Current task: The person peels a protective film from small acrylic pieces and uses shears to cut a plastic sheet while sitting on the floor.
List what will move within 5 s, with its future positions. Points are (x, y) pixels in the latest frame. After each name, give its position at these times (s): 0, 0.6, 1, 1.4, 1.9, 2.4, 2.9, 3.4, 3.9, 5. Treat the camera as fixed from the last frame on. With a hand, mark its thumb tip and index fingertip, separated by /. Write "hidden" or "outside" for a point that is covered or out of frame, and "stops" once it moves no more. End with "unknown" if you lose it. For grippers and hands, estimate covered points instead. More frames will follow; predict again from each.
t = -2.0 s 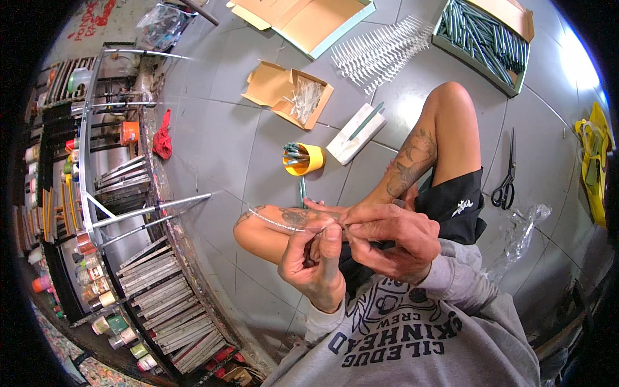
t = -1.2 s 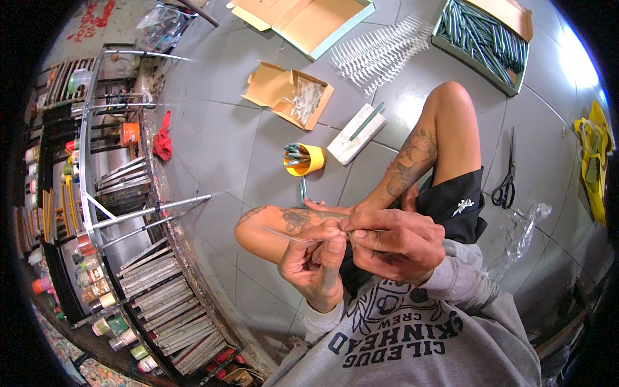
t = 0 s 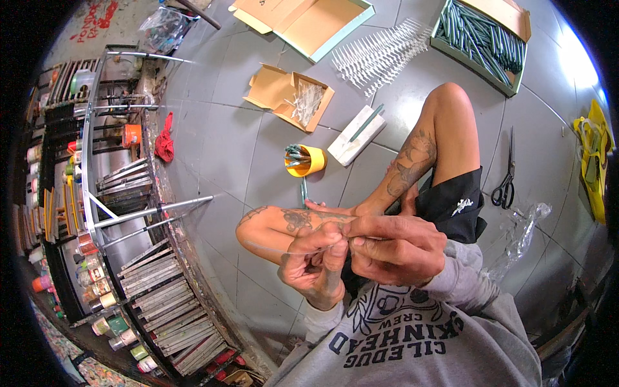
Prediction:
clear sticker strip with white lettering: (292, 253) (283, 235) (283, 230) (284, 231) (287, 246) (288, 255) (279, 234) (279, 238) (285, 248) (292, 254)
left hand: (337, 244)/(327, 236) (322, 243)/(313, 234) (322, 241)/(314, 230) (325, 243)/(316, 229) (331, 242)/(320, 232) (332, 250)/(322, 241) (316, 247)/(310, 234) (321, 242)/(312, 232) (331, 241)/(321, 233) (338, 243)/(329, 234)
right hand: (354, 254)/(363, 245) (356, 249)/(360, 241) (352, 245)/(355, 238) (353, 244)/(357, 237) (355, 248)/(357, 239) (356, 243)/(362, 238) (347, 250)/(356, 243) (346, 250)/(354, 243) (365, 236)/(359, 226) (360, 241)/(358, 237)

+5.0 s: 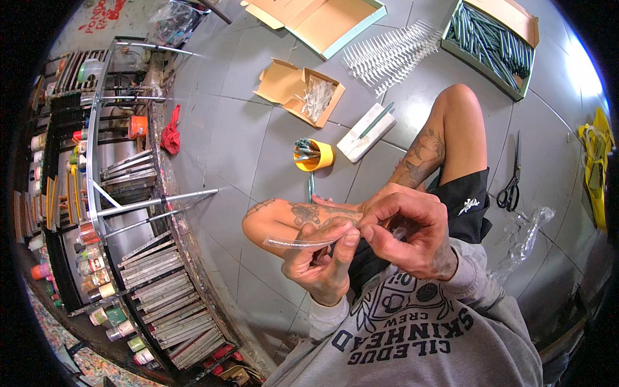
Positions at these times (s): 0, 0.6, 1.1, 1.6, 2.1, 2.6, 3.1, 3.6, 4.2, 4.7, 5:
clear sticker strip with white lettering: (305, 243) (305, 240) (305, 233) (311, 208) (323, 212) (314, 212) (314, 210) (324, 220) (330, 199) stops
left hand: (351, 233)/(342, 224) (349, 235)/(341, 225) (351, 235)/(341, 226) (351, 228)/(302, 200) (363, 234)/(324, 207) (355, 239)/(335, 222) (353, 235)/(337, 223) (356, 240)/(343, 232) (355, 238)/(347, 221) (347, 233)/(347, 219) (347, 232)/(346, 218)

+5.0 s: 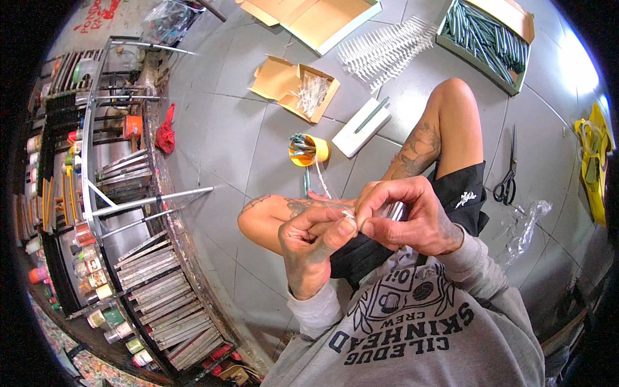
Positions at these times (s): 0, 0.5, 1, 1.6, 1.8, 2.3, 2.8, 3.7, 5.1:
clear sticker strip with white lettering: (325, 189) (312, 195) (308, 206) (308, 206) (309, 206) (307, 203) (308, 204) (317, 186) (373, 179)
left hand: (344, 225)/(342, 211) (349, 224)/(337, 215) (344, 227)/(333, 221) (348, 227)/(335, 219) (348, 229)/(336, 220) (343, 228)/(330, 220) (343, 230)/(330, 221) (345, 228)/(319, 200) (360, 233)/(350, 221)
right hand: (367, 228)/(366, 226) (367, 223)/(364, 221) (361, 224)/(364, 224) (365, 223)/(363, 225) (365, 222)/(365, 224) (367, 221)/(365, 226) (365, 221)/(363, 223) (367, 223)/(358, 222) (372, 218)/(369, 198)

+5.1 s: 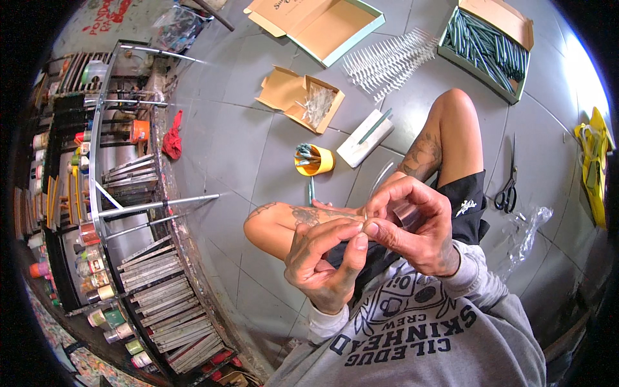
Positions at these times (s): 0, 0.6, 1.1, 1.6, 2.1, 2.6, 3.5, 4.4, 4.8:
clear sticker strip with white lettering: (374, 187) (363, 196) (338, 192) (338, 191) (338, 189) (337, 192) (371, 178) (378, 179) (348, 191)
left hand: (362, 237)/(352, 226) (357, 240)/(350, 229) (355, 237)/(351, 227) (357, 238)/(349, 226) (359, 240)/(350, 229) (360, 234)/(352, 229) (358, 239)/(350, 228) (348, 236)/(347, 229) (342, 230)/(340, 220)
right hand: (373, 223)/(370, 204) (371, 226)/(369, 210) (372, 231)/(364, 219) (371, 230)/(364, 220) (374, 229)/(362, 223) (370, 228)/(361, 225) (366, 226)/(367, 213) (369, 232)/(371, 217) (368, 222)/(363, 209)

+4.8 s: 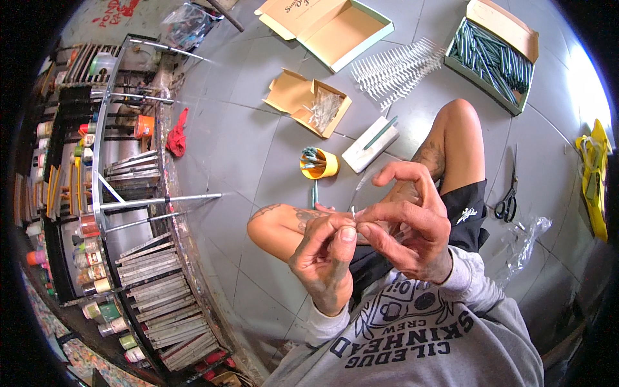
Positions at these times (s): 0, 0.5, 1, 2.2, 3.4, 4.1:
clear sticker strip with white lettering: (356, 193) (333, 194) (351, 192) (356, 216) (331, 243) (331, 208)
left hand: (348, 231)/(346, 221) (346, 232)/(341, 222) (343, 236)/(348, 224) (328, 240)/(334, 250) (296, 255)/(293, 262) (305, 224)/(311, 233)
right hand: (374, 224)/(370, 211) (368, 240)/(360, 216) (373, 238)/(365, 226) (377, 241)/(370, 239) (380, 221)/(376, 223) (393, 193)/(386, 200)

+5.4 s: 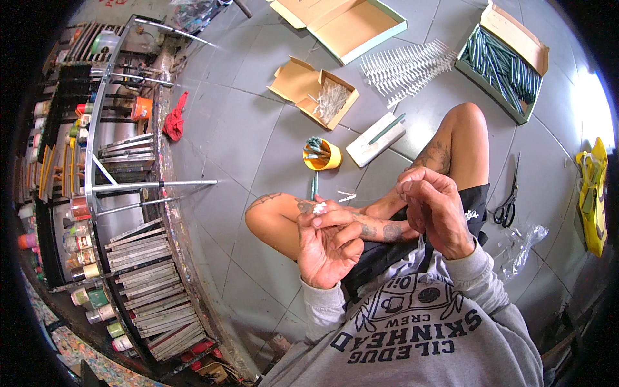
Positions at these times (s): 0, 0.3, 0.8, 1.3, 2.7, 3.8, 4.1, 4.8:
clear sticker strip with white lettering: (343, 198) (345, 199) (348, 200) (349, 200) (339, 201) (335, 201) stops
transparent backing film: (377, 194) (378, 194) (381, 195) (382, 194) (386, 187) (388, 184) stops
right hand: (411, 183)/(405, 190) (411, 183)/(408, 190) (418, 182)/(413, 190) (420, 181)/(415, 189) (423, 175)/(417, 183) (425, 176)/(422, 179) stops

